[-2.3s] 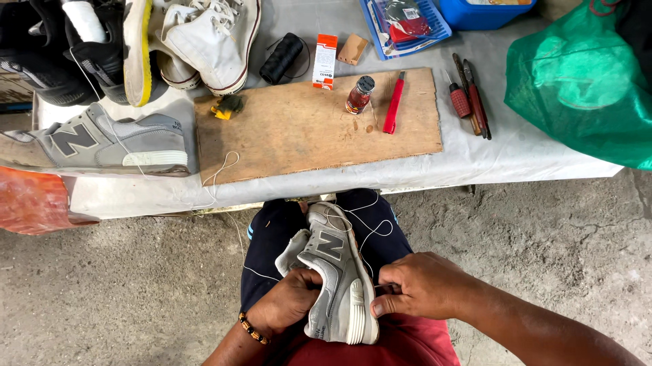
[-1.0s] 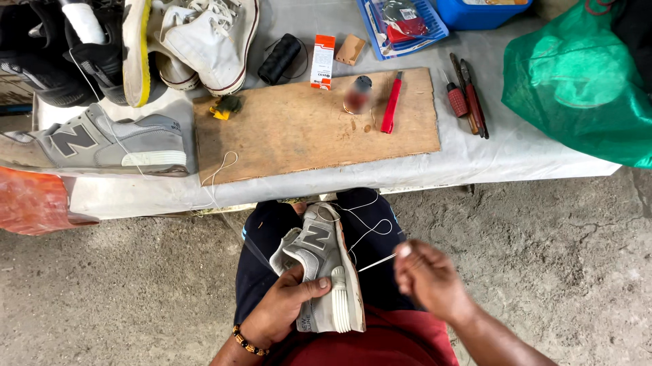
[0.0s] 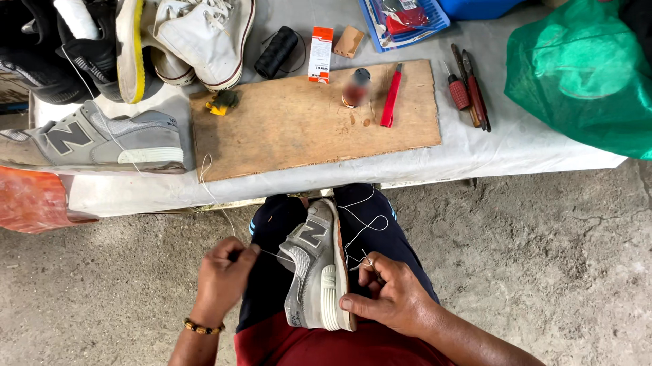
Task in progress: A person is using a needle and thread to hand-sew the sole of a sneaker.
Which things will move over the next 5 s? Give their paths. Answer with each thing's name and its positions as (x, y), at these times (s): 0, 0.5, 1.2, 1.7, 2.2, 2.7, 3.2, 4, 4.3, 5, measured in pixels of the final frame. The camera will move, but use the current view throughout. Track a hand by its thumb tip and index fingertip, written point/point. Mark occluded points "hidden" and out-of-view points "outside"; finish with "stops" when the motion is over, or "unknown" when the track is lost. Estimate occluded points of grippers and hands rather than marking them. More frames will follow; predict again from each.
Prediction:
grey New Balance sneaker: (318, 264) (325, 258) (334, 253) stops
sewing awl with dark handle: (372, 269) (368, 264) (379, 259) (389, 264) (420, 270) (402, 284) (378, 242) (412, 229) (395, 239) (431, 216)
white sewing thread: (359, 254) (356, 248) (362, 261) (368, 263) (382, 257) (372, 260) (350, 230) (371, 198) (368, 208) (378, 219)
left hand: (256, 248)/(245, 266) (230, 238)/(221, 255) (261, 241)/(254, 221) (300, 245)/(301, 224) (371, 264)/(378, 251) (368, 240)/(369, 235) (366, 226)/(371, 218) (373, 217)/(372, 214) (345, 202)/(340, 183) (373, 227)/(372, 234)
right hand: (343, 302)/(369, 288) (355, 294)/(364, 280) (386, 261)/(376, 256) (397, 266)/(387, 263) (418, 264)/(399, 270) (393, 299)/(379, 273) (357, 245)/(356, 240) (414, 195)/(414, 192) (367, 241)/(361, 228) (414, 207)/(425, 173)

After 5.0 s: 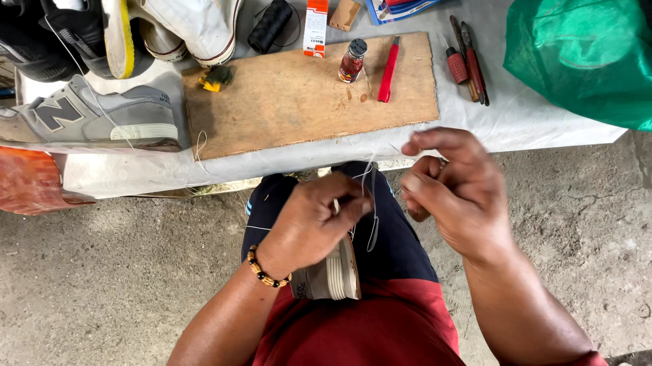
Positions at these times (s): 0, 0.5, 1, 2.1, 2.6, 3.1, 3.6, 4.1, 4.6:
grey New Balance sneaker: (330, 256) (330, 256) (330, 256) (330, 256) (324, 237) (328, 238) (326, 237) (324, 231) (319, 230)
sewing awl with dark handle: (426, 188) (393, 203) (491, 203) (374, 223) (395, 239) (380, 243) hidden hidden hidden
white sewing thread: (373, 193) (352, 178) (394, 193) (344, 210) (356, 216) (363, 236) (360, 244) (357, 246) (353, 243)
left hand: (368, 202)/(367, 208) (301, 147)/(304, 132) (377, 211)/(374, 218) (271, 246)/(276, 241) (290, 259)/(295, 260) (272, 238)/(273, 235) (279, 257)/(287, 254) (289, 251)/(276, 247) (255, 235)/(239, 243)
right hand: (409, 180)/(420, 145) (363, 206)/(354, 193) (444, 197)/(453, 179) (354, 230)/(348, 209) (377, 226)/(369, 219) (359, 267)/(372, 248) (346, 277)/(369, 264) (337, 281)/(366, 267) (334, 280)/(366, 268)

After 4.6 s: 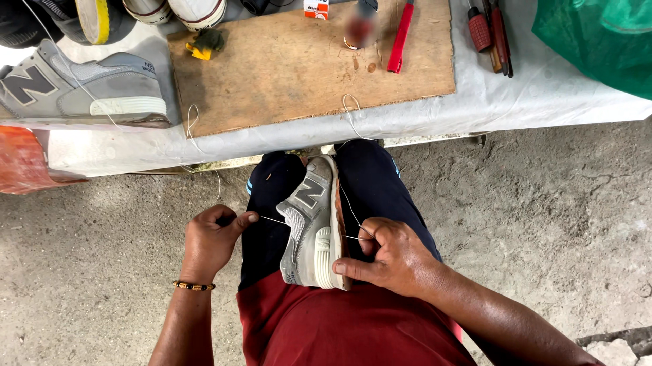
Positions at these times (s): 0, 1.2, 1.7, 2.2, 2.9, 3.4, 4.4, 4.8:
grey New Balance sneaker: (315, 224) (315, 216) (309, 213) (307, 213) (307, 214) (305, 213) (317, 223) (316, 222)
sewing awl with dark handle: hidden (382, 228) (388, 249) (387, 250) (387, 249) (387, 246) (379, 257) (364, 259)
white sewing thread: (354, 228) (340, 187) stops
left hand: (253, 215)/(237, 224) (320, 253)/(321, 238) (312, 255)/(315, 239) (312, 257)/(316, 240) (312, 256)/(316, 238) (310, 255)/(315, 239) (331, 276)/(338, 257) (331, 277)/(336, 264)
right hand: (334, 267)/(368, 253) (391, 236)/(371, 220) (390, 254)/(370, 238) (392, 259)/(370, 243) (392, 255)/(368, 239) (394, 254)/(371, 238) (402, 261)/(371, 254) (386, 262)/(359, 255)

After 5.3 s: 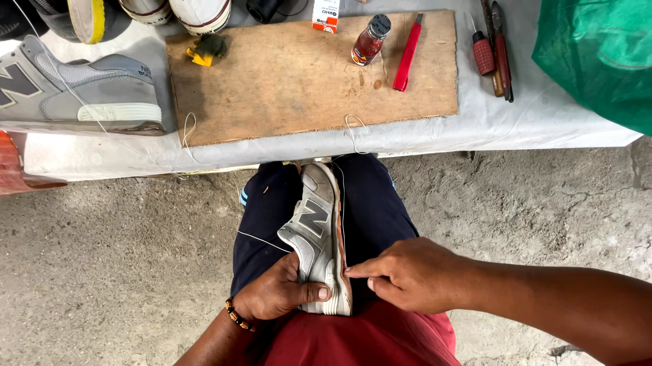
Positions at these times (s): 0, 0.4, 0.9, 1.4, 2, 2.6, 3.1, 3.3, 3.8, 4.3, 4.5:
grey New Balance sneaker: (318, 239) (323, 234) (331, 230) (332, 232) (336, 236) (342, 241) stops
sewing awl with dark handle: (376, 262) (383, 247) (391, 232) (392, 236) (389, 243) (387, 251) (390, 250) (403, 241) (418, 247) (379, 255) (377, 242)
white sewing thread: (343, 203) (343, 203) (257, 231) (293, 253) (259, 243) (260, 243) (261, 243) (387, 244) (392, 240) (358, 246) (363, 244)
left hand: (330, 295)/(335, 275) (319, 254)/(324, 253) (304, 251)/(313, 249) (280, 249)/(286, 246) (330, 266)/(336, 248) (330, 272)/(337, 267) (328, 273)/(337, 268) (334, 264)/(341, 257) (321, 257)/(319, 268) (265, 230)/(253, 245) (269, 226)/(258, 240)
right hand: (373, 279)/(347, 274) (377, 259)/(368, 249) (390, 240)/(377, 234) (390, 247)/(375, 237) (389, 247)/(373, 239) (371, 276)/(380, 255) (369, 277)/(404, 261) (374, 266)/(414, 254) (409, 235)/(418, 255) (374, 254)/(362, 249) (379, 247)/(365, 238)

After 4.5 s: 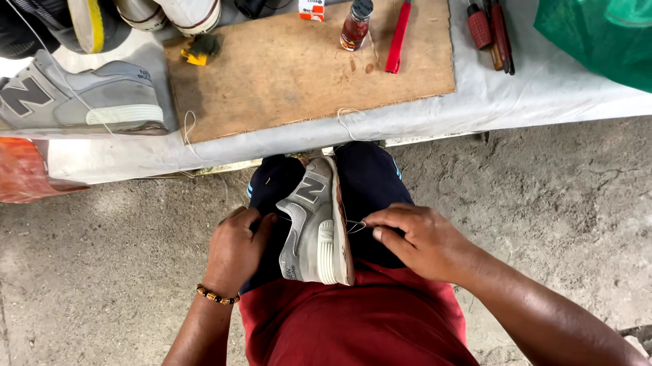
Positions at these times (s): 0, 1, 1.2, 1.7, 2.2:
sewing awl with dark handle: (375, 226) (367, 221) (371, 226) (378, 226) (434, 239)
white sewing thread: (356, 226) (355, 226) (358, 229) (359, 230) (385, 220)
left hand: (272, 216)/(263, 230) (281, 215)/(276, 205) (280, 217)/(277, 206) (278, 209)/(269, 188) (368, 233)/(370, 219)
right hand: (376, 231)/(363, 222) (377, 222)/(364, 218) (377, 223)/(363, 223) (389, 225)/(379, 224) (431, 231)/(404, 237)

